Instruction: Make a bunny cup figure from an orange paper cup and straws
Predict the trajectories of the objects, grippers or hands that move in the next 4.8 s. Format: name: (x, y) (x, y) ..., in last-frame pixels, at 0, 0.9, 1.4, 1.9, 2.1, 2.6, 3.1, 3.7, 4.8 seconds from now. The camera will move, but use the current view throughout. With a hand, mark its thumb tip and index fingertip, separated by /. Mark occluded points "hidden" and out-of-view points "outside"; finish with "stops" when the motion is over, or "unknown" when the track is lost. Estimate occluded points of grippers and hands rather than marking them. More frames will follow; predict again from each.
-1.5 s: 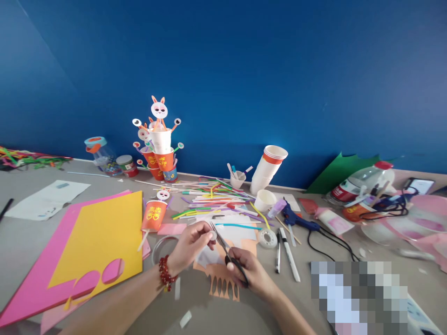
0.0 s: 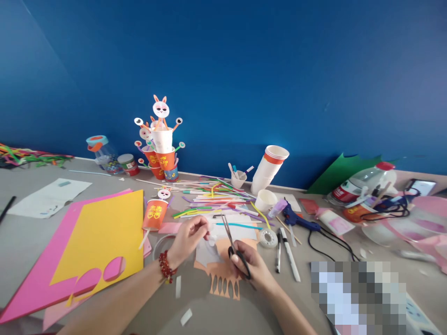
black-handled scissors: (233, 249) (239, 246) (247, 245) (226, 251) stops
small white paper piece: hidden (222, 242) (223, 242) (209, 226) stops
left hand: (210, 224)/(208, 232) (217, 240)/(217, 242) (226, 246)/(221, 243) (212, 228)/(207, 231) (216, 232)/(210, 233) (218, 232)/(211, 235) (218, 233)/(211, 235) (217, 232)/(211, 235) (214, 231)/(209, 234)
right hand: (231, 254)/(235, 259) (227, 250)/(235, 245) (233, 248)/(241, 245) (223, 257)/(226, 263) (222, 260)/(224, 265) (222, 258)/(225, 264) (223, 257)/(227, 266) (223, 257)/(228, 267) (223, 259)/(231, 265)

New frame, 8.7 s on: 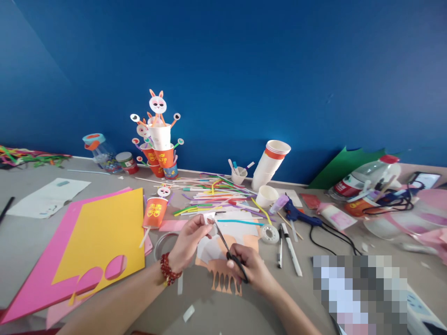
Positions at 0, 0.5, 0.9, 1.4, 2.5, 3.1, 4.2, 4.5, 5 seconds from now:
left hand: (212, 225)/(212, 225) (212, 224)/(211, 226) (209, 221)/(206, 225) (212, 224)/(208, 229) (215, 229)/(214, 234) (215, 230)/(213, 237) (214, 228)/(212, 235) stops

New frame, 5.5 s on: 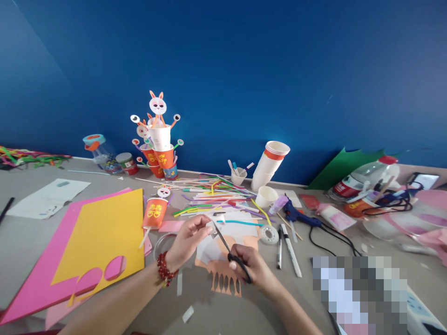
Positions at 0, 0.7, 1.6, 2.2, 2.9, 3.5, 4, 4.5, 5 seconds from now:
small white paper piece: (211, 224) (210, 224) (214, 234) (215, 235) (214, 234) (214, 233) stops
left hand: (211, 226)/(211, 231) (210, 225)/(208, 231) (215, 233)/(210, 240) (216, 232)/(213, 238) (214, 231)/(212, 238) (213, 230)/(211, 236) stops

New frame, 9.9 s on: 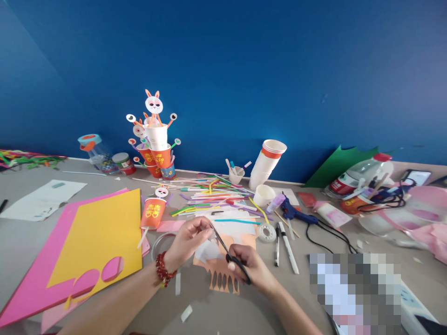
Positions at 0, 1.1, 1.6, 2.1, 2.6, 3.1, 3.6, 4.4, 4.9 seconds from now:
black-handled scissors: (229, 254) (229, 253) (237, 239) (234, 240) (238, 238) (234, 261) (249, 286) (263, 286) (269, 297)
small white paper piece: (211, 232) (211, 231) (205, 217) (208, 229) hidden hidden hidden hidden hidden
left hand: (212, 228)/(209, 235) (211, 227)/(208, 234) (203, 214)/(202, 219) (210, 234)/(211, 232) (205, 244)/(205, 250) (203, 253)/(201, 254) (194, 215)/(201, 213) (209, 253)/(210, 248) (211, 246)/(213, 246)
right hand: (227, 264)/(238, 266) (226, 263)/(240, 264) (232, 245)/(239, 249) (228, 247)/(239, 248) (231, 243)/(237, 243) (235, 273)/(246, 274) (261, 300)/(263, 295) (278, 303)/(274, 290) (286, 313)/(282, 305)

